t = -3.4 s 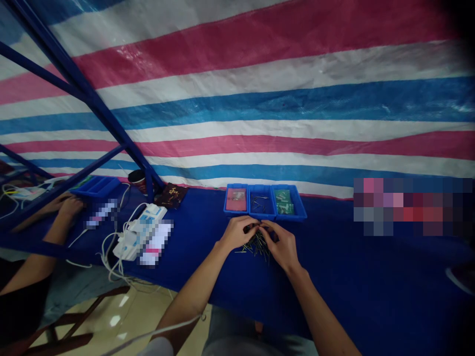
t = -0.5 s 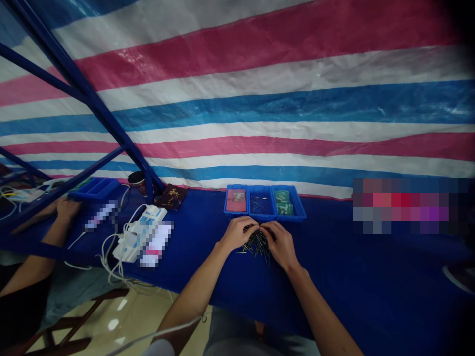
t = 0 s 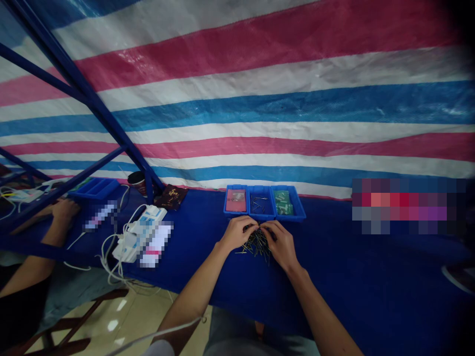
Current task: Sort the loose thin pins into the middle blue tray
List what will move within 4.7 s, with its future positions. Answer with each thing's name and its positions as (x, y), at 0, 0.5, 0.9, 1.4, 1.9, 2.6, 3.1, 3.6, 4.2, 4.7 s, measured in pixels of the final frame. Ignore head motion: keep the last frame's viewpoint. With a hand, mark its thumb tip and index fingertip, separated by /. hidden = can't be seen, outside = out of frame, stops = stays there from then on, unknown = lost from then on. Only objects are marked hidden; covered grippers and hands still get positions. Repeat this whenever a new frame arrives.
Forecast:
thin metal pin: (259, 226) (259, 227) (259, 226) (259, 226) (261, 226) (259, 226) (259, 225) (261, 226) (256, 207) hidden
left hand: (258, 226)/(260, 228) (258, 226)/(260, 228) (258, 226)/(260, 227) (258, 225)/(260, 227) (259, 226)/(260, 228) (257, 225)/(259, 226) (257, 224)/(259, 226) (257, 224)/(259, 227) (252, 211)/(253, 208) (253, 221)/(255, 220)
right hand: (265, 228)/(260, 228) (265, 227)/(260, 228) (264, 228)/(260, 228) (265, 227)/(261, 229) (265, 226)/(265, 235) (265, 227)/(261, 228) (265, 226)/(262, 228) (266, 226)/(264, 232) (279, 222)/(278, 234) (279, 245)/(279, 244)

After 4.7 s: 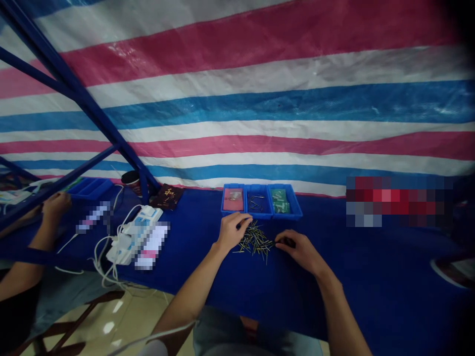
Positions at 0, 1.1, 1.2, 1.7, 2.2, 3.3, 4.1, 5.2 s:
thin metal pin: (272, 242) (271, 230) (267, 227) (256, 223) stops
right hand: (277, 243)/(276, 242) (279, 230)/(279, 231) (275, 226)/(274, 227) (262, 225)/(259, 227) (261, 228)/(254, 225) stops

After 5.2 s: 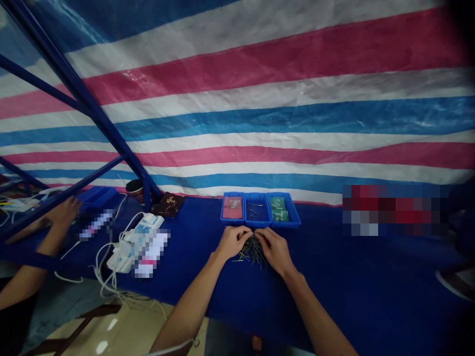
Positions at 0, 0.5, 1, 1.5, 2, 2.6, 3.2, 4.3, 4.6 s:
right hand: (259, 234)/(253, 234) (257, 235)/(255, 232) (258, 234)/(255, 237) (259, 235)/(253, 233) (259, 237)/(251, 235) (259, 234)/(257, 242) (258, 235)/(254, 232) (259, 233)/(261, 243) (260, 231)/(265, 245)

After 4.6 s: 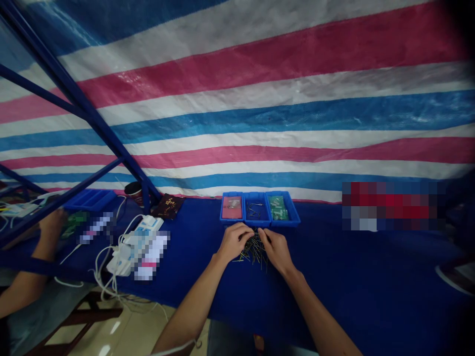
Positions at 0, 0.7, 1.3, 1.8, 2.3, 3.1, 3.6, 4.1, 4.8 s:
right hand: (260, 231)/(265, 244) (260, 234)/(254, 233) (260, 233)/(256, 234) (260, 233)/(258, 230) (260, 232)/(257, 234) stops

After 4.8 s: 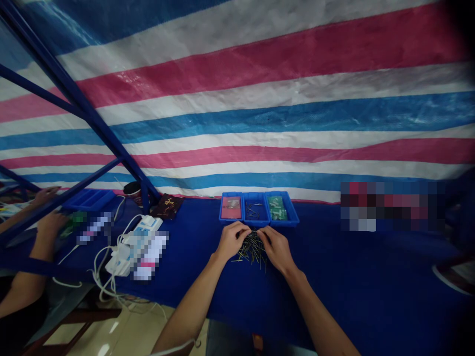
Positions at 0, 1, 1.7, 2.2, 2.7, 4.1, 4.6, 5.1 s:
thin metal pin: (254, 231) (254, 231) (254, 231) (255, 232) (254, 232) (256, 233) (262, 209) hidden
right hand: (260, 232)/(256, 236) (261, 231)/(257, 235) (261, 232)/(258, 234) (260, 232)/(260, 240) (258, 234)/(254, 234) (260, 230)/(264, 245) (267, 212)/(264, 209) (270, 246)/(266, 245)

